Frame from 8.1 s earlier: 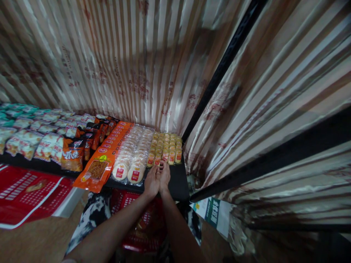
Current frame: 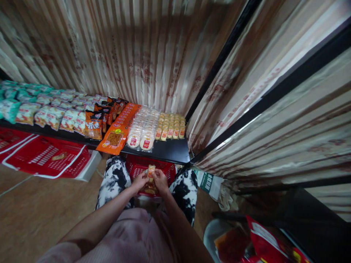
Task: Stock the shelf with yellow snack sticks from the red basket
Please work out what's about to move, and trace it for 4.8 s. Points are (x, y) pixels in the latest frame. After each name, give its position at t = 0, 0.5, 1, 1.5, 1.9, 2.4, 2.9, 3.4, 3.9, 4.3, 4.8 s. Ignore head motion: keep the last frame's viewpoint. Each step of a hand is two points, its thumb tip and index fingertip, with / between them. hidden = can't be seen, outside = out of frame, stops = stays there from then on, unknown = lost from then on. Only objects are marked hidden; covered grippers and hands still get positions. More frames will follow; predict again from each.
yellow snack stick with red label: (151, 172) (153, 170) (154, 170) (158, 163) (160, 158) (163, 154) (167, 150) (169, 146) (172, 140) (172, 139) (172, 135)
left hand: (150, 179)/(150, 178) (152, 177)/(152, 177) (155, 176)/(152, 176) (159, 170)/(156, 170) (158, 165)/(157, 164) (160, 160)/(160, 158) (165, 155)/(165, 152) (166, 151)/(167, 149) (168, 146)/(169, 142) (168, 146)/(170, 141) (169, 143)/(169, 139)
right hand: (153, 172)/(153, 171) (154, 172)/(153, 170) (157, 172)/(155, 170) (161, 166)/(159, 162) (164, 163)/(163, 158) (168, 159)/(166, 154) (171, 155)/(170, 151) (173, 153)/(171, 149) (173, 147)/(173, 142) (174, 147)/(173, 141) (175, 143)/(173, 138)

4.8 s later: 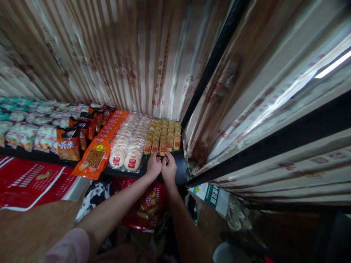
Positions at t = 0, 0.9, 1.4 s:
left hand: (158, 159)/(160, 153) (157, 161)/(159, 153) (157, 164)/(161, 162)

